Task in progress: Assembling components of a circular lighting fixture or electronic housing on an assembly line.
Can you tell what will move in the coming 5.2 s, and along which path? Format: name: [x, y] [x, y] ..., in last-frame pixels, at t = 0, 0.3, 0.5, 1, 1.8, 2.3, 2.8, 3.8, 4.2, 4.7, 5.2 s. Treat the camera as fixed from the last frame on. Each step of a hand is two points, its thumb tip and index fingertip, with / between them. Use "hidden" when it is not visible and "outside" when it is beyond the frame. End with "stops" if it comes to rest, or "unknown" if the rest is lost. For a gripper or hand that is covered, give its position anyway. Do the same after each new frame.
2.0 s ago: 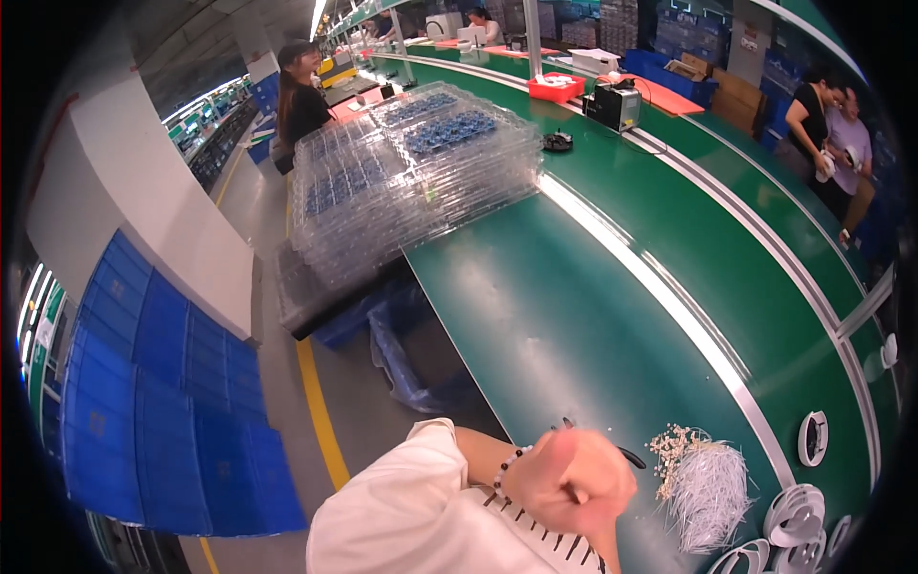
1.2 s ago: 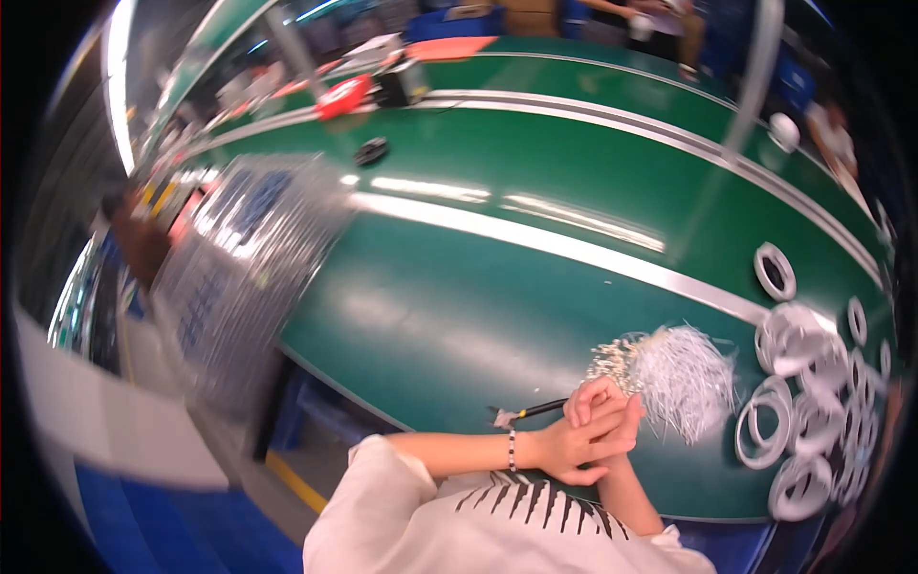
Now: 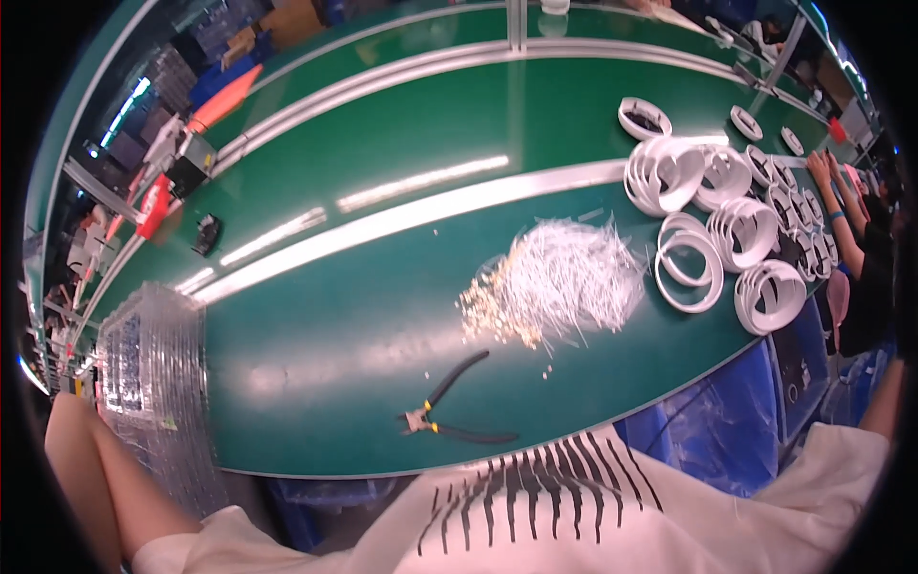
black round base with circuit board: [207, 232] [207, 232] [207, 232] [207, 232] [253, 219] [322, 309] [351, 357] [430, 315] [423, 327] [413, 342] [421, 343]
white plastic ring housing: [688, 271] [688, 271] [688, 271] [671, 275] [568, 314] [463, 349] [416, 433] [436, 308] [425, 332] [412, 345] [421, 344]

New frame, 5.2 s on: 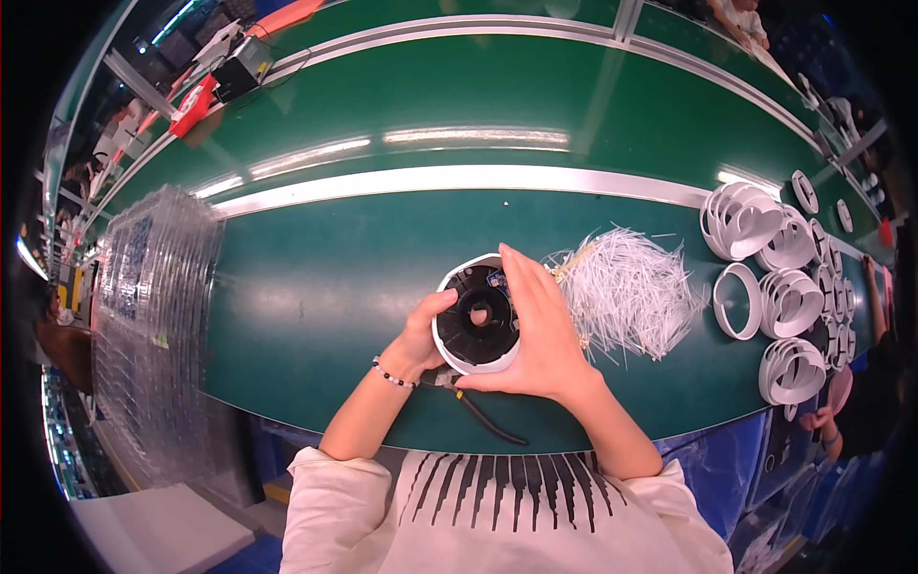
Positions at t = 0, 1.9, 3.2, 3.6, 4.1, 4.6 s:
black round base with circuit board: [478, 314] [629, 118] stops
white plastic ring housing: [479, 316] [630, 116] stops
black-handled cutting pliers: [463, 395] [463, 395] [463, 395] [434, 405] [426, 436] [428, 448]
left hand: [447, 289]/[496, 274] [503, 215]/[500, 197] [522, 258]/[520, 253] [537, 278]/[543, 264] [548, 290]/[551, 282] [523, 301]/[516, 296]
right hand: [468, 379]/[511, 247] [504, 369]/[499, 349] [468, 413]/[459, 400] [485, 411]/[476, 402] [479, 404]/[469, 397] [474, 409]/[461, 404]

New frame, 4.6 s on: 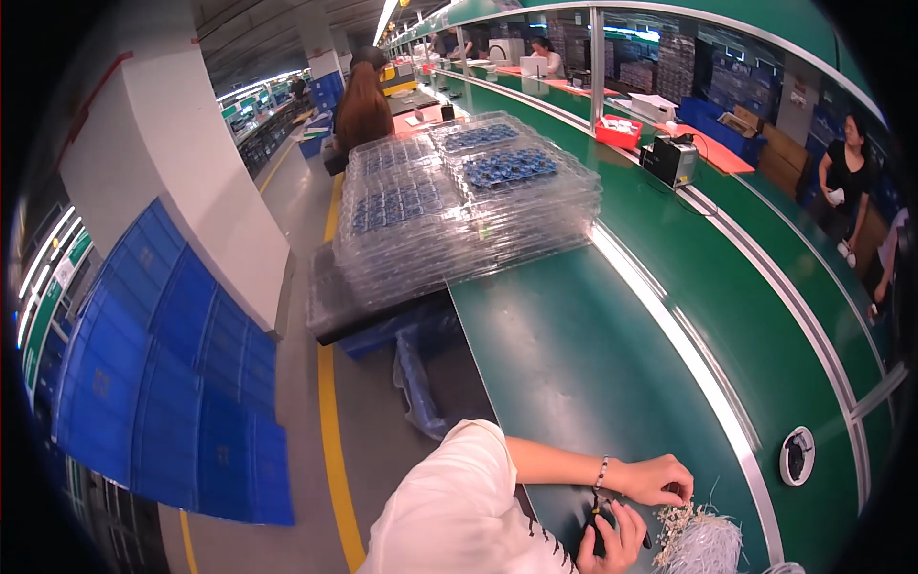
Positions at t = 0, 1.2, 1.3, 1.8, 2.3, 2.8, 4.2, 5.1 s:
black-handled cutting pliers: [598, 515] [602, 513] [603, 508] [606, 503] [611, 501] [611, 500] [608, 500] [602, 504]
left hand: [677, 507]/[677, 501] [671, 501]/[672, 500] [671, 494]/[675, 494] [669, 484]/[682, 482] [668, 463]/[680, 460] [676, 449]/[686, 447] [675, 452]/[685, 449] [680, 455]/[682, 453]

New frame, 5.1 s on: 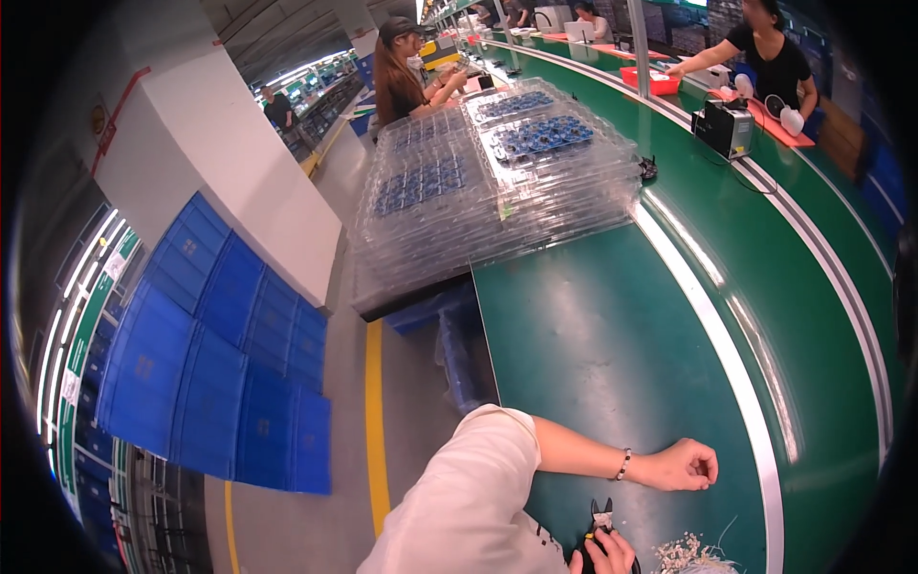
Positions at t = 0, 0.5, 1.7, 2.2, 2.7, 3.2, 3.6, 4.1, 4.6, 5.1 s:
black-handled cutting pliers: [601, 531] [619, 531] [619, 533] [620, 534] [622, 534] [618, 540] stops
left hand: [703, 485]/[706, 482] [695, 481]/[697, 478] [691, 486]/[698, 481] [691, 483]/[698, 483] [688, 487]/[696, 485] [647, 558]/[666, 555] [640, 559]/[657, 557] [669, 514]/[672, 513] [679, 507]/[686, 509] [678, 512]/[686, 512]
right hand: [584, 552]/[594, 540] [580, 553]/[594, 544] [582, 553]/[596, 544] [581, 555]/[596, 545] [582, 555]/[596, 545] [636, 561]/[659, 556] [643, 561]/[656, 560] [650, 567]/[656, 565] [641, 569]/[648, 568] [642, 567]/[648, 567]

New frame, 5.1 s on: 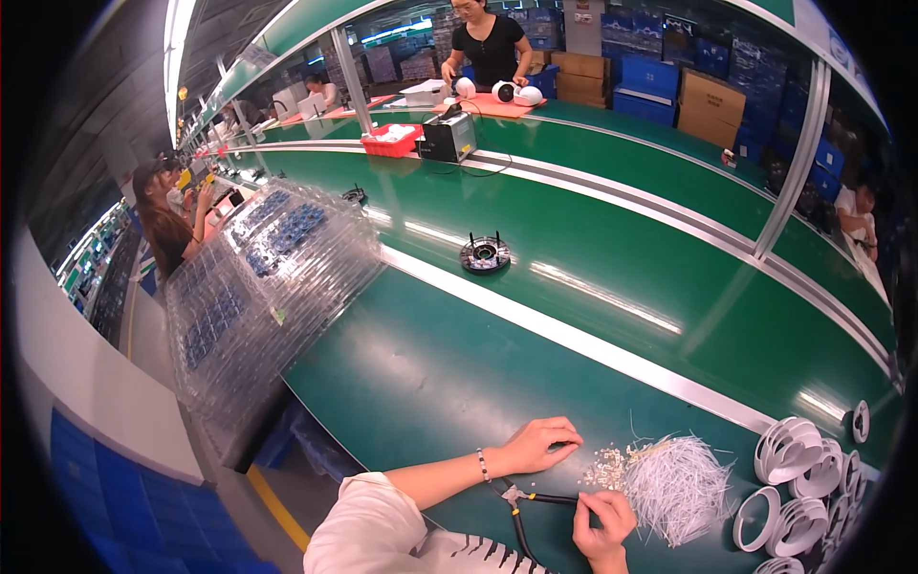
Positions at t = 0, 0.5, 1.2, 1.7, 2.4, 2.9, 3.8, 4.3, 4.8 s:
black round base with circuit board: [485, 255] [485, 255] [485, 255] [485, 255] [585, 293] [612, 309] [710, 405] [710, 411] [697, 408]
white plastic ring housing: [756, 519] [756, 519] [756, 519] [756, 519] [754, 521] [710, 573] [672, 431] [635, 417] [652, 418]
left hand: [573, 446]/[580, 440] [568, 443]/[572, 439] [338, 213]/[319, 170] [436, 230]/[429, 207] [559, 284]/[559, 267] [594, 309]/[599, 296] [636, 434]/[648, 390] [612, 368]/[643, 390] [616, 366]/[650, 390]
right hand: [581, 500]/[583, 496] [569, 503]/[571, 499] [598, 512]/[598, 507] [705, 500]/[726, 481] [725, 545]/[736, 544] [710, 544]/[713, 559] [655, 445]/[705, 411] [587, 447]/[683, 394] [602, 450]/[697, 391]

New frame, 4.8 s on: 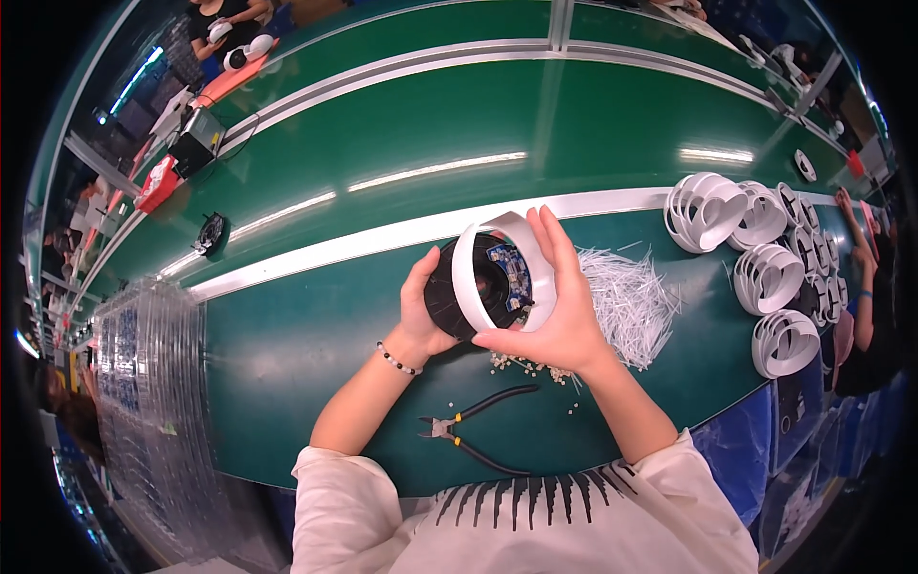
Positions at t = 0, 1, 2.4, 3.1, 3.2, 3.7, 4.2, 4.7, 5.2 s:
black round base with circuit board: [478, 287] [524, 276] [406, 175] stops
white plastic ring housing: [503, 277] [503, 283] [443, 165] stops
black round base with circuit board: [212, 234] [212, 234] [273, 199] [317, 239] [312, 254] [323, 249] [461, 240] [419, 252] [432, 287]
white plastic ring housing: hidden hidden [721, 269] [516, 393] [505, 403] [538, 413] [484, 259] [493, 243] [463, 284]
left hand: [434, 241]/[496, 239] [463, 297]/[491, 232] [260, 219]/[247, 212] [335, 258]/[332, 249] [336, 278]/[329, 266] [371, 288]/[325, 248] [412, 286]/[462, 232] [401, 256]/[419, 224] [396, 240]/[462, 236]
right hand: [479, 341]/[548, 211] [457, 342]/[547, 236] [725, 255]/[727, 244] [549, 380]/[549, 352] [526, 422]/[519, 348] [582, 488]/[554, 316] [475, 325]/[525, 193] [500, 303]/[534, 178] [465, 343]/[487, 211]

